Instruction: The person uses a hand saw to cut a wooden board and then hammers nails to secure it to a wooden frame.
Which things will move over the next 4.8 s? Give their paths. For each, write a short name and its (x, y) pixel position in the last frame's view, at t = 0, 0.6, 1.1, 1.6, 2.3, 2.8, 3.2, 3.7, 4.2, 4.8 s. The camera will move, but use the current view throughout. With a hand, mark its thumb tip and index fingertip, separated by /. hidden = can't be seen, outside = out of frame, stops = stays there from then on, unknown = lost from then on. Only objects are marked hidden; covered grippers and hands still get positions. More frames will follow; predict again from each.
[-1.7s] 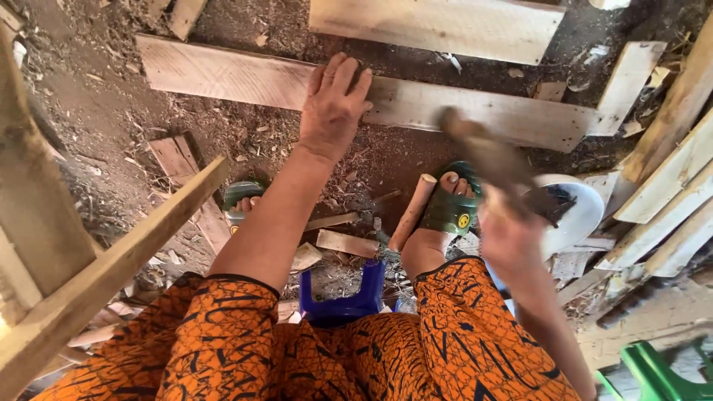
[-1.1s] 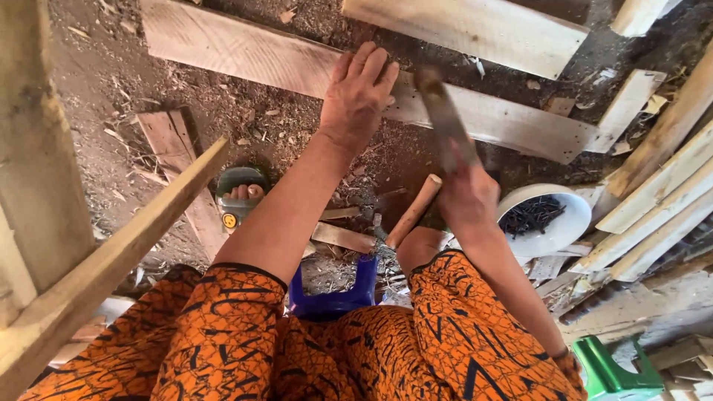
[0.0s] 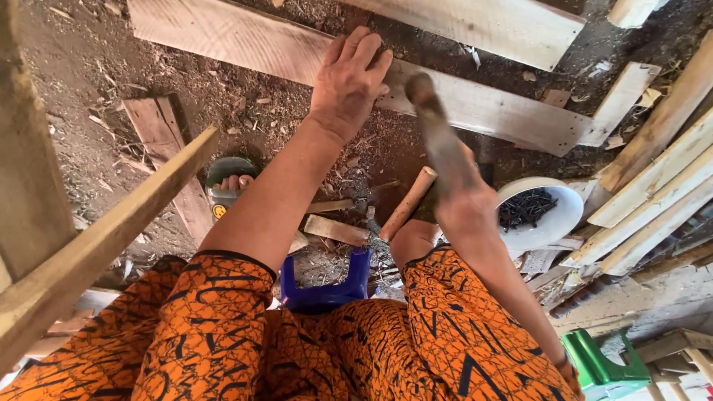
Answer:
claw hammer: (448, 156) (667, 247) (597, 261) (615, 243) stops
long spliced wooden plank: (362, 78) (365, 81) (392, 82) (414, 85) (397, 99) (398, 83) (420, 51) stops
small dark nail: hidden hidden hidden hidden hidden hidden hidden hidden (545, 182) (561, 211)
left hand: (377, 76)/(385, 52) (384, 99)/(387, 64) (382, 105)/(402, 49) (371, 98)/(390, 40) (373, 91)/(379, 64) (394, 106)/(378, 42) (350, 149)/(378, 81) outside (366, 251)/(377, 195) (368, 196)/(367, 162)
right hand: (445, 172)/(445, 153) (650, 248)/(698, 246) (624, 239)/(647, 242) (500, 144)/(524, 96) (491, 183)/(520, 147) (585, 227)/(617, 209) (541, 235)/(553, 224) (526, 196)/(531, 179) (544, 201)/(543, 193) (568, 210)/(566, 198)

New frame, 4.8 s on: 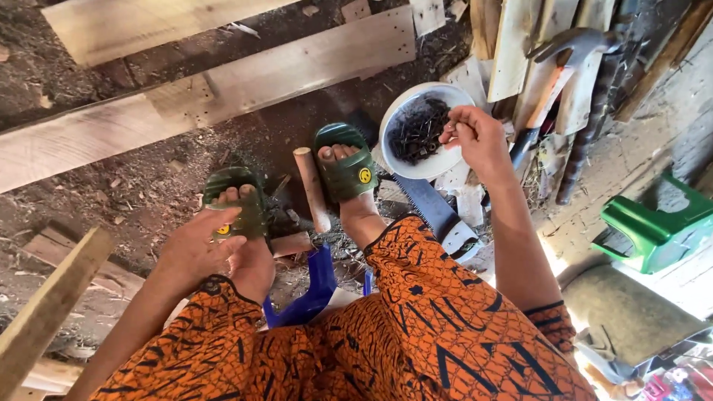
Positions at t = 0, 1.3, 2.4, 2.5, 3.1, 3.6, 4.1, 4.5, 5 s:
claw hammer: (544, 109) (544, 109) (544, 109) (544, 109) (544, 109) (575, 128) (383, 258) (245, 180) (246, 173)
small dark nail: (451, 129) hidden (316, 188) (318, 189) (238, 161) (164, 119) (192, 126) (183, 136) (187, 128)
left hand: (243, 238)/(239, 208) (248, 236)/(245, 214) (312, 193)/(316, 184) (313, 194)/(314, 185) (217, 139)/(224, 143) (169, 118)/(171, 117) (187, 115)/(188, 122) (178, 126)/(177, 128) (178, 118)/(182, 125)
right hand: (458, 124)/(447, 115) (425, 107)/(422, 103) (324, 184)/(319, 185) (322, 187)/(320, 188) (488, 106)/(484, 88) (569, 138)/(571, 126) (377, 205)/(401, 238) (251, 188)/(250, 182) (254, 185)/(251, 172)

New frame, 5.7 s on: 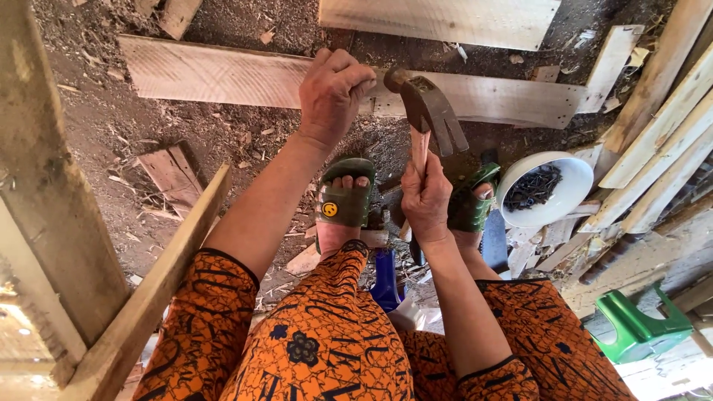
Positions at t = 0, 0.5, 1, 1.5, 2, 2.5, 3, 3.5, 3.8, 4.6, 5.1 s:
claw hammer: (421, 150) (410, 148) (412, 144) (395, 144) (389, 138) (387, 130) (388, 130) (410, 139) (607, 124) (559, 277) (566, 263)
long spliced wooden plank: (354, 89) (354, 89) (354, 89) (354, 89) (355, 91) (356, 89) (355, 86) (351, 84) (346, 76) (355, 73) (371, 87)
left hand: (371, 73)/(370, 82) (365, 69)/(365, 79) (366, 66)/(362, 84) (365, 75)/(362, 90) (364, 89)/(362, 62) (356, 86)/(356, 64) (357, 84)/(357, 60) (357, 81)/(356, 57) (358, 95)/(357, 51) (346, 96)/(340, 42) (334, 99)/(325, 55)
right hand: (409, 167)/(413, 154) (406, 170)/(409, 147) (410, 164)/(417, 141) (401, 161)/(409, 142) (399, 162)/(405, 136) (399, 157)/(406, 133) (397, 153)/(409, 133) (429, 153)/(424, 125) (595, 133)/(591, 116) (577, 249)/(599, 233) (466, 117)/(472, 56)

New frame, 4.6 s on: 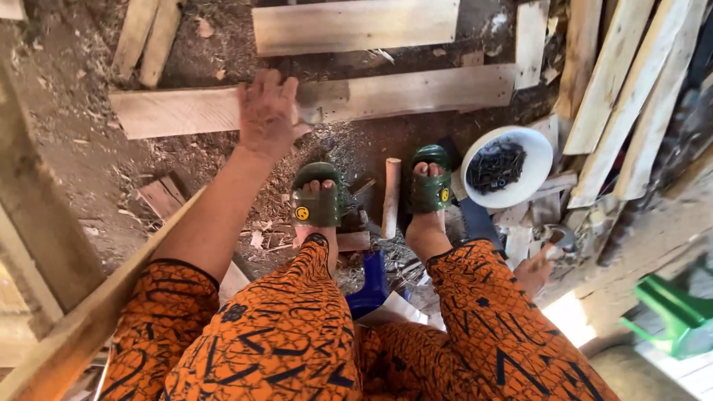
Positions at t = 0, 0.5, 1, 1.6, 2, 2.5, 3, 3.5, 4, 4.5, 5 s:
claw hammer: (540, 262) (512, 274) stops
long spliced wooden plank: (317, 102) (335, 108) (325, 104) (350, 104) (336, 94) (334, 121) (340, 73) (329, 78) (327, 72) (311, 99) (301, 104)
left hand: (307, 122)/(289, 80) (299, 126)/(282, 92) (309, 115)/(284, 89) (315, 120)/(306, 80) (305, 112)/(304, 64) (305, 141)/(304, 99) (305, 101)/(295, 51) (304, 104)/(296, 53) (309, 100)/(294, 45) (268, 111)/(267, 105) (276, 118)/(279, 94)
right hand: (572, 234)/(591, 215) (415, 121)/(405, 69) (415, 79)/(402, 70) (421, 86)/(408, 68) (430, 103)/(411, 69) (426, 127)/(410, 95) (429, 76)/(414, 46) (523, 157)/(527, 136) (500, 162)/(497, 143) (476, 166)/(467, 147) (437, 145)/(443, 110)

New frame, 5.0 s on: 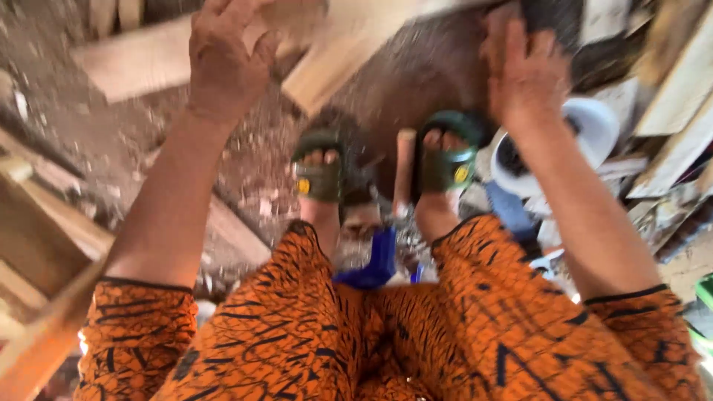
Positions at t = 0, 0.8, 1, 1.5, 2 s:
long spliced wooden plank: (301, 22) outside stops
white bowl of nails: (554, 147) (554, 147) (554, 147) (569, 135) outside
left hand: (273, 42)/(272, 7) (244, 190)/(253, 176) (253, 184)/(255, 167) (256, 176)/(259, 162) (236, 169)/(240, 158)
right hand: (497, 76)/(516, 21) (431, 153)/(420, 150) (557, 94)/(555, 66) (589, 94)/(588, 67) outside

